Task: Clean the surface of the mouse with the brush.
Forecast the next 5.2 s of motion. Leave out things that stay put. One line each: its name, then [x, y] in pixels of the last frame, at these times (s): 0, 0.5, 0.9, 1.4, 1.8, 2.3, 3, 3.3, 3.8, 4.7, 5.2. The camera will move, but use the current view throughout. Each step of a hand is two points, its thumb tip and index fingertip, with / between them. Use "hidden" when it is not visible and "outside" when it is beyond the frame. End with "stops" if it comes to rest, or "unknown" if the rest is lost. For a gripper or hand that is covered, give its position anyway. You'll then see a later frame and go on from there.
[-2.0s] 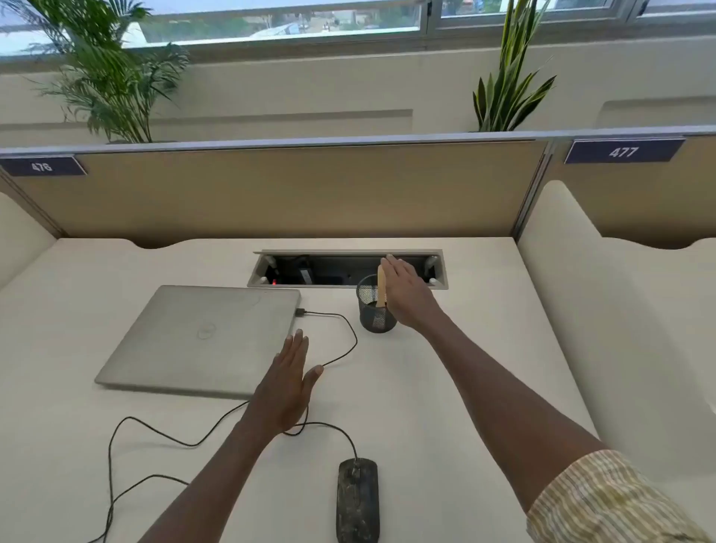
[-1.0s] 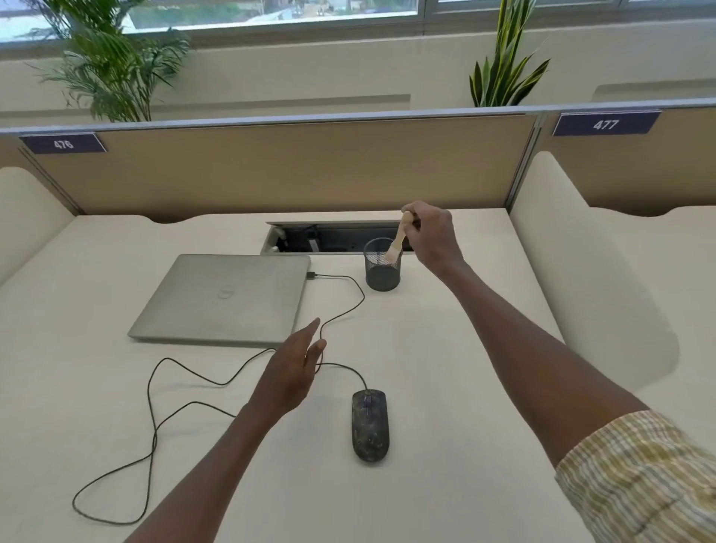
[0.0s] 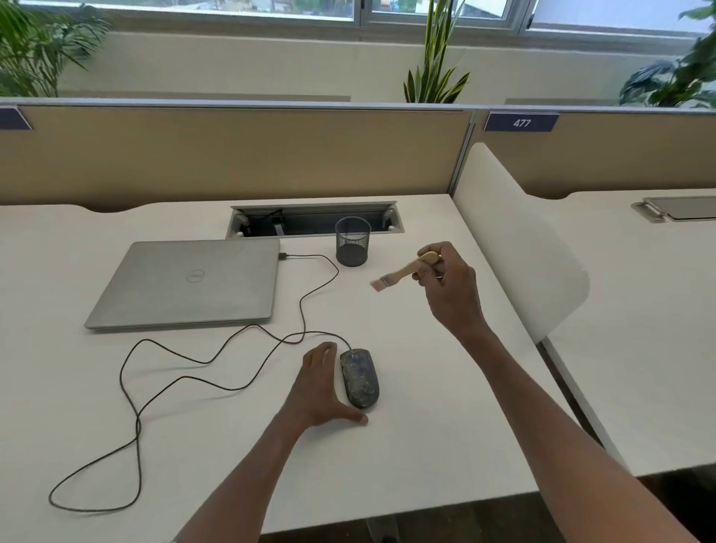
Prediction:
small wooden-handled brush: [404, 272] [401, 284] [408, 307] [404, 323] [391, 322] [413, 387] [348, 526] outside outside outside outside
dusty black wired mouse: [359, 377] [360, 376] [363, 376] [350, 377] [342, 390] [369, 468] outside outside outside outside outside
left hand: [371, 418]/[332, 343] [372, 415]/[343, 350] [378, 412]/[344, 347] [361, 417]/[333, 354] [354, 441]/[328, 362] [396, 542]/[349, 429] outside outside outside outside outside
right hand: [425, 264]/[422, 257] [421, 276]/[418, 268] [428, 299]/[424, 292] [428, 316]/[424, 302] [403, 315]/[408, 293] [425, 369]/[437, 336] [356, 500]/[378, 456] outside/[279, 520] outside outside outside

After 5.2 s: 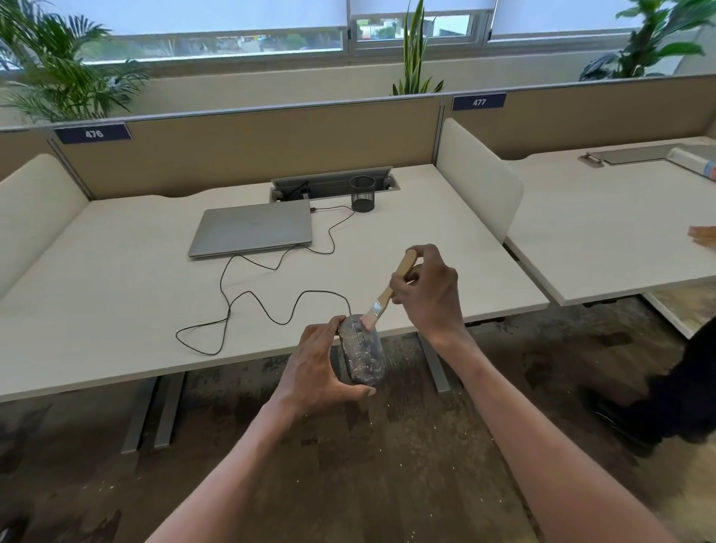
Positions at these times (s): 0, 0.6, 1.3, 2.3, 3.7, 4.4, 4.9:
small wooden-handled brush: [390, 289] [390, 293] [392, 277] [358, 280] [374, 275] [374, 281] [376, 295]
dusty black wired mouse: [361, 349] [365, 342] [360, 340] [358, 331] stops
left hand: [377, 388]/[344, 315] [380, 379]/[345, 308] [376, 377]/[343, 307] [374, 370]/[346, 300] [373, 363]/[341, 297] [374, 363]/[339, 296] [378, 367]/[347, 301]
right hand: [397, 275]/[410, 253] [397, 279]/[409, 255] [399, 262]/[412, 240] [372, 268]/[363, 264] [376, 259]/[389, 246] [376, 262]/[390, 250] [381, 278]/[395, 270]

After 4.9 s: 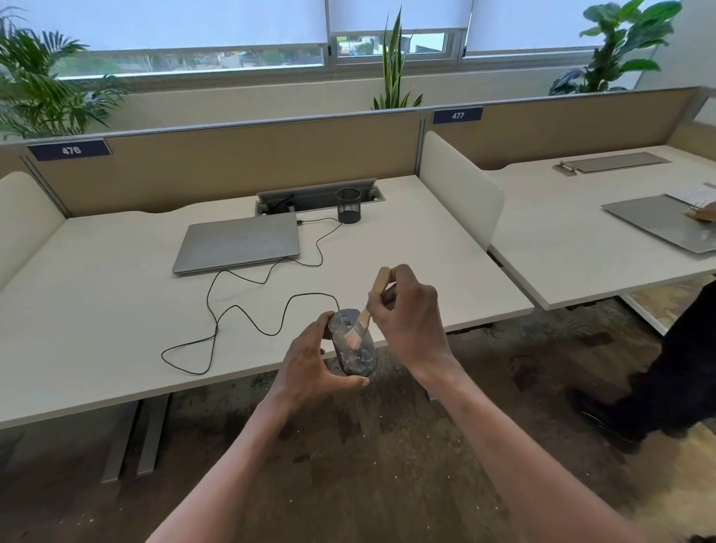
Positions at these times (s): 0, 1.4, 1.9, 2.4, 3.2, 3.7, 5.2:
small wooden-handled brush: [368, 307] [389, 300] [368, 299] [377, 298] [372, 319] [384, 335] [331, 423]
dusty black wired mouse: [352, 343] [344, 330] [341, 322] [338, 325] [339, 334] [345, 346] [289, 404]
left hand: [372, 379]/[338, 313] [362, 366]/[332, 303] [359, 358]/[330, 298] [358, 359]/[328, 301] [357, 370]/[327, 310] [361, 386]/[331, 322] [308, 452]/[282, 377]
right hand: [372, 290]/[386, 281] [423, 298]/[400, 283] [374, 285]/[386, 276] [384, 286]/[398, 281] [382, 306]/[396, 303] [394, 322]/[407, 317] [338, 416]/[352, 400]

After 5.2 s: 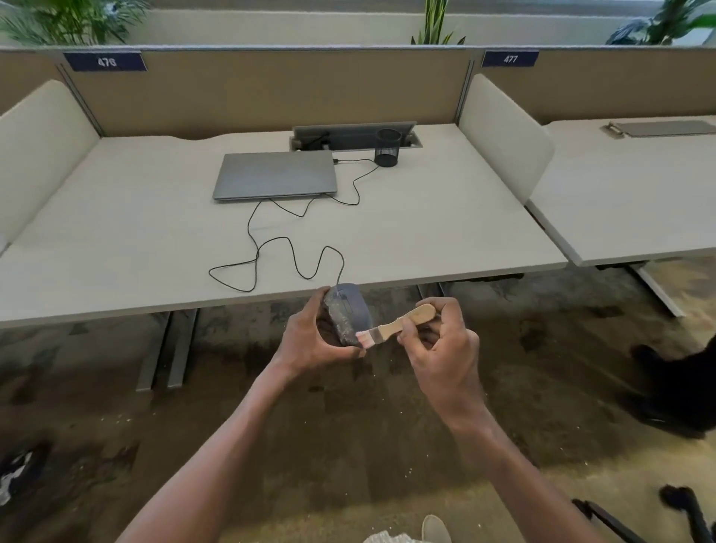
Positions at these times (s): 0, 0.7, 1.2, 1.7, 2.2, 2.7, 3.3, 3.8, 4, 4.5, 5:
small wooden-handled brush: [396, 326] [407, 328] [409, 312] [413, 311] [406, 272] [400, 274] [392, 307] [395, 328] [403, 332] [406, 330] [405, 315]
dusty black wired mouse: [348, 313] [346, 324] [347, 325] [355, 325] [359, 328] [353, 322] [353, 320] [351, 312] [349, 309] [347, 306] [356, 326]
left hand: [366, 354]/[339, 291] [363, 363]/[332, 295] [362, 367]/[334, 293] [367, 370]/[344, 290] [370, 374]/[349, 288] [365, 366]/[343, 284] [367, 362]/[340, 285] [369, 356]/[336, 284] [367, 349]/[333, 278] [364, 346]/[331, 276] [368, 370]/[344, 291]
right hand: [403, 321]/[418, 307] [419, 325]/[431, 308] [432, 317]/[430, 302] [440, 313]/[434, 298] [431, 280]/[425, 262] [423, 269]/[415, 258] [419, 298]/[401, 291] [419, 328]/[397, 323] [426, 330]/[407, 327] [429, 330]/[410, 325] [427, 315]/[417, 304]

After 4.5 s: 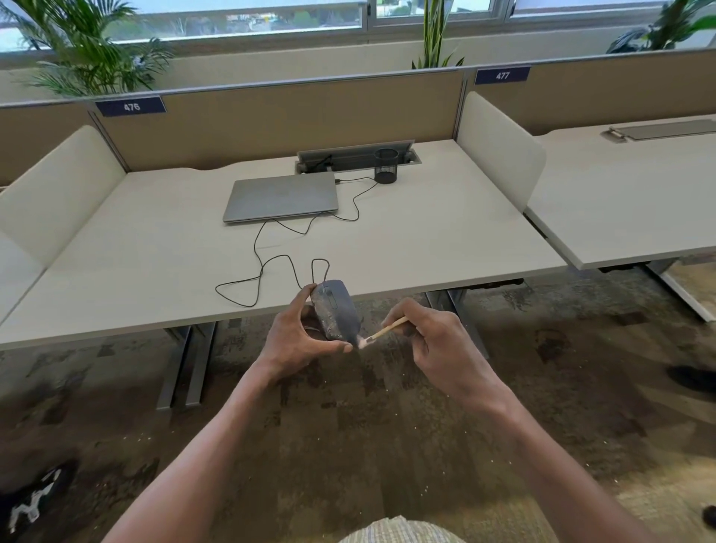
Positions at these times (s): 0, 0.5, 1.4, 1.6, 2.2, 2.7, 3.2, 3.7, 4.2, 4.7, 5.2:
small wooden-handled brush: [386, 329] [385, 316] [370, 309] [359, 312] [371, 306] [386, 327] [408, 337] [360, 357] [331, 364] [321, 363] [321, 354]
dusty black wired mouse: [337, 311] [346, 330] [351, 351] [351, 353] [354, 336] [352, 348] [349, 370] [352, 381] [358, 391] [353, 391] [351, 385]
left hand: [352, 348]/[322, 284] [357, 372]/[335, 298] [356, 394]/[338, 317] [357, 395]/[339, 317] [356, 377]/[326, 318] [368, 372]/[311, 339] [359, 395]/[304, 361] [360, 402]/[311, 372] [369, 412]/[322, 375] [363, 411]/[319, 373] [360, 410]/[316, 371]
right hand: [409, 329]/[389, 324] [407, 315]/[396, 305] [383, 304]/[381, 307] [366, 314]/[362, 316] [366, 305]/[362, 308] [380, 328]/[380, 331] [415, 330]/[416, 329] [376, 344]/[364, 338] [339, 351]/[329, 347] [325, 345]/[318, 347] [327, 334]/[318, 337]

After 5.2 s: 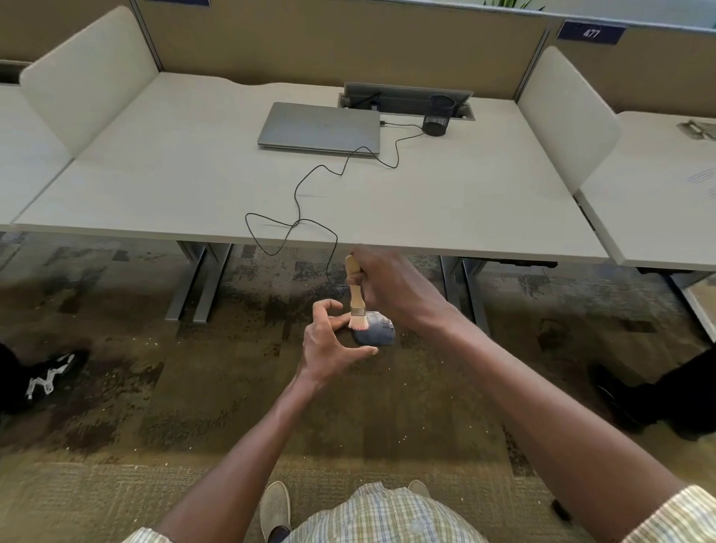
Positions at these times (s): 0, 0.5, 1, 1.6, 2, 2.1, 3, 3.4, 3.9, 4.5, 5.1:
small wooden-handled brush: [356, 292] [362, 282] [369, 275] [372, 274] [374, 272] [374, 270] [389, 270] [388, 274] [388, 270] [379, 261] [384, 261]
left hand: [377, 354]/[339, 309] [377, 360]/[341, 315] [371, 355]/[332, 316] [368, 348]/[328, 312] [370, 353]/[335, 315] [369, 352]/[333, 313] [371, 345]/[330, 310] stops
right hand: [364, 274]/[356, 275] [374, 258]/[366, 258] [385, 257]/[376, 256] [391, 256]/[382, 256] [386, 255]/[377, 254] [389, 251]/[381, 249] [413, 259]/[400, 257] [408, 258]/[397, 258] [394, 249]/[395, 242] [387, 240]/[388, 233] [394, 241]/[389, 226]

